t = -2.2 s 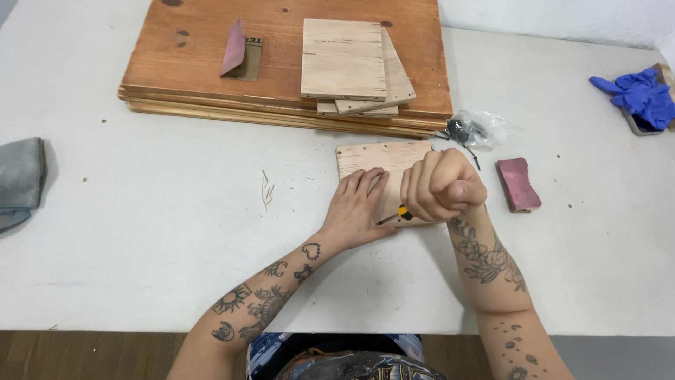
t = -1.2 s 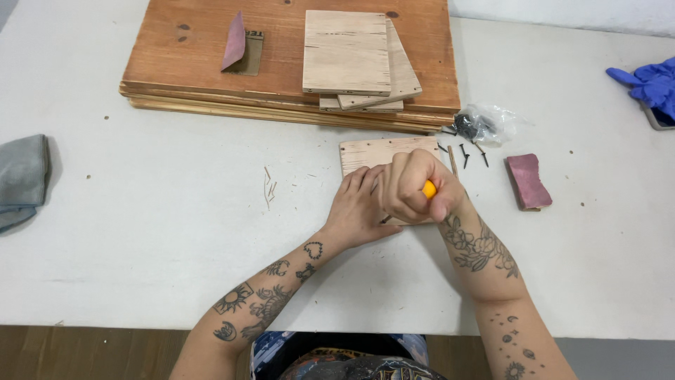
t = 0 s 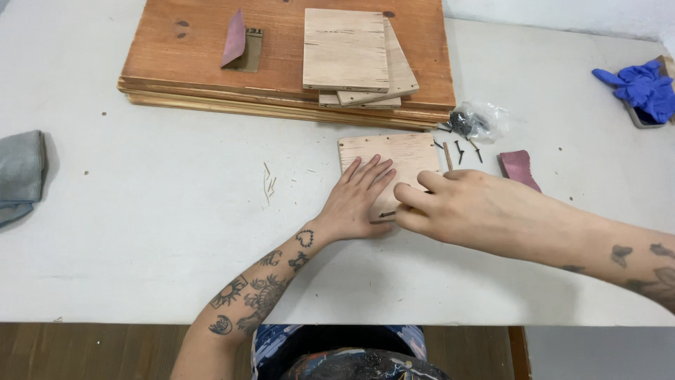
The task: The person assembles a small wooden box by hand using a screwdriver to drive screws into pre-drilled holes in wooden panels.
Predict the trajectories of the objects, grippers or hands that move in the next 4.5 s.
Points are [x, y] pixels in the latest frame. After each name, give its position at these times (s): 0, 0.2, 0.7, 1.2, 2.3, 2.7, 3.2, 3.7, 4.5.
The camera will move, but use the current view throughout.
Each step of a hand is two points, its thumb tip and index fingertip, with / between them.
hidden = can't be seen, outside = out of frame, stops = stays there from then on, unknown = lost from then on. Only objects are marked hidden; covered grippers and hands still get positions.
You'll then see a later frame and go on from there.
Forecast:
yellow and black screwdriver: [399, 212] [403, 214] [390, 221] [400, 223] [425, 209] [406, 208] [409, 213] [397, 211] [392, 195]
small black screw: [383, 215] [386, 219] [381, 221] [378, 220] [377, 218] [374, 217] [375, 218] [374, 217] [355, 214]
left hand: [395, 227]/[396, 171] [389, 221]/[407, 185] [392, 229]/[409, 204] [388, 228]/[409, 204] [391, 225]/[407, 204] [389, 225]/[407, 202] [390, 226]/[408, 203] [388, 225]/[406, 202] [385, 224]/[393, 206]
right hand: [444, 207]/[420, 216] [433, 213]/[411, 223] [427, 220]/[434, 232] [438, 221]/[444, 231] [435, 208]/[462, 211] [436, 201]/[442, 208] [443, 206]/[448, 219] [423, 212]/[437, 215] [383, 210]/[416, 215]

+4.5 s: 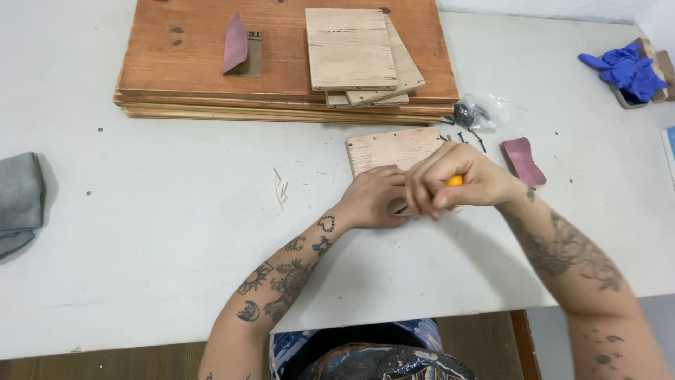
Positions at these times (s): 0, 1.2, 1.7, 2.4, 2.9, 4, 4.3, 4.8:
yellow and black screwdriver: [435, 191] [440, 182] [439, 198] [461, 200] [449, 199] [452, 202] [452, 205] [471, 219]
small black screw: [398, 213] [419, 207] [421, 210] stops
left hand: [404, 219]/[409, 200] [407, 219]/[414, 193] [409, 219]/[417, 195] [409, 220]/[415, 200] [405, 220]/[411, 200] [409, 222]/[424, 199] stops
right hand: [432, 207]/[458, 209] [481, 151]/[474, 170] [463, 177]/[468, 200] [464, 193]/[461, 217] [500, 191]/[486, 199] [490, 195]/[491, 219] [499, 187]/[481, 224] [527, 207]/[498, 219]

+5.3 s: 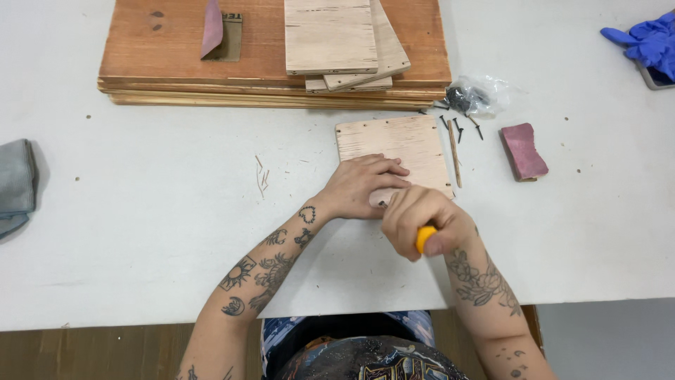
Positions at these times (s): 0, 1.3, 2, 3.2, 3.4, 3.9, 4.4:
yellow and black screwdriver: [418, 230] [411, 201] [418, 191] [402, 171] [410, 188] [425, 162] [430, 215]
left hand: [393, 213]/[407, 188] [386, 214]/[404, 188] [384, 211]/[401, 187] [384, 213]/[388, 193] [385, 214]/[394, 192] [383, 211]/[401, 187] [384, 211]/[401, 190]
right hand: [428, 256]/[415, 261] [436, 175]/[432, 203] [454, 150]/[442, 181] [428, 126]/[405, 144] [426, 154]/[415, 178] [451, 122]/[446, 119] [451, 237]/[444, 244]

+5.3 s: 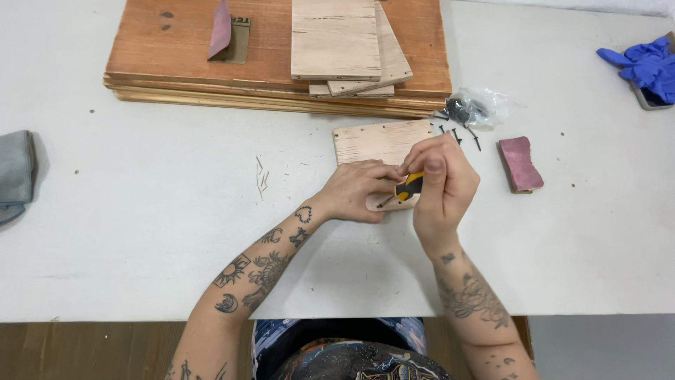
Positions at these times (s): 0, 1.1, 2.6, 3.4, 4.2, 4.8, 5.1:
yellow and black screwdriver: [409, 187] [403, 200] [417, 184] [414, 174] [405, 164] [410, 178] [414, 191]
left hand: [382, 215]/[400, 191] [390, 217]/[408, 184] [384, 214]/[409, 182] [386, 214]/[407, 183] [385, 218]/[386, 210] [378, 217]/[393, 200] [377, 220]/[397, 196]
right hand: [438, 152]/[410, 173] [464, 199]/[442, 212] [427, 172]/[423, 172] [453, 147]/[425, 148] [400, 141]/[424, 138] [424, 187]/[427, 167] [416, 191]/[427, 177]

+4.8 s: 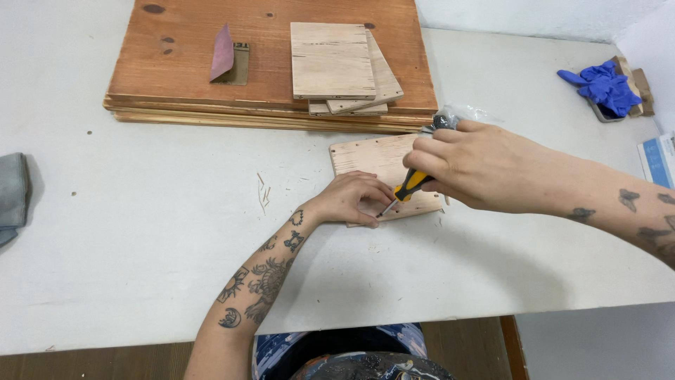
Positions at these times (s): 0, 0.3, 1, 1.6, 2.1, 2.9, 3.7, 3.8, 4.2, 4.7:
yellow and black screwdriver: [411, 183] [414, 196] [417, 190] [412, 184] [414, 182] [455, 161] [478, 158] [477, 158] [476, 159] [479, 171]
small black screw: [379, 216] [379, 216] [381, 217] [383, 213] [383, 213] [420, 203] [430, 200] [430, 200] [430, 201] [440, 196]
left hand: [377, 225]/[390, 208] [376, 227]/[394, 204] [379, 228]/[387, 213] [386, 224]/[384, 214] [385, 221]/[381, 212] [416, 206]/[415, 206] [432, 207]/[425, 202] stops
right hand: [425, 191]/[426, 172] [416, 195]/[425, 182] [425, 207]/[418, 184] [433, 199]/[412, 179] [402, 195]/[413, 165] [443, 172]/[453, 143] [469, 160]/[474, 139] [468, 160]/[473, 139] [466, 158]/[470, 144] [514, 171]/[513, 176]

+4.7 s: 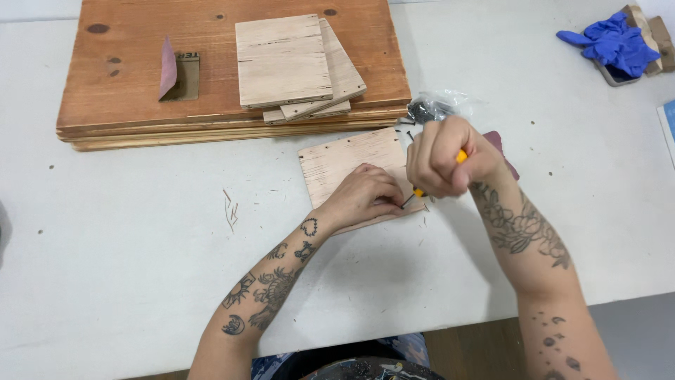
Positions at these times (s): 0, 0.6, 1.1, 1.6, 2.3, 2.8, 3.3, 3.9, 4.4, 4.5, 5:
yellow and black screwdriver: [427, 186] [427, 169] [426, 180] [417, 181] [407, 183] [422, 190] [402, 200] [403, 203] [411, 194] [412, 186] [407, 186]
left hand: [404, 213]/[401, 207] [400, 214]/[398, 210] [395, 220]/[398, 212] [393, 226]/[398, 211] [391, 226]/[399, 210] [391, 225]/[400, 210] [391, 225]/[398, 209] [395, 215]/[397, 210] [397, 216]/[399, 208] [396, 217]/[400, 210] [403, 224]/[406, 195]
right hand: [461, 187]/[471, 186] [442, 162]/[427, 126] [455, 170]/[431, 138] [427, 182]/[418, 151] [420, 177]/[396, 149] [408, 177]/[429, 166] [455, 190]/[442, 194] [482, 229]/[471, 212] [422, 142]/[423, 189] [385, 172]/[409, 200] [406, 129]/[422, 174]

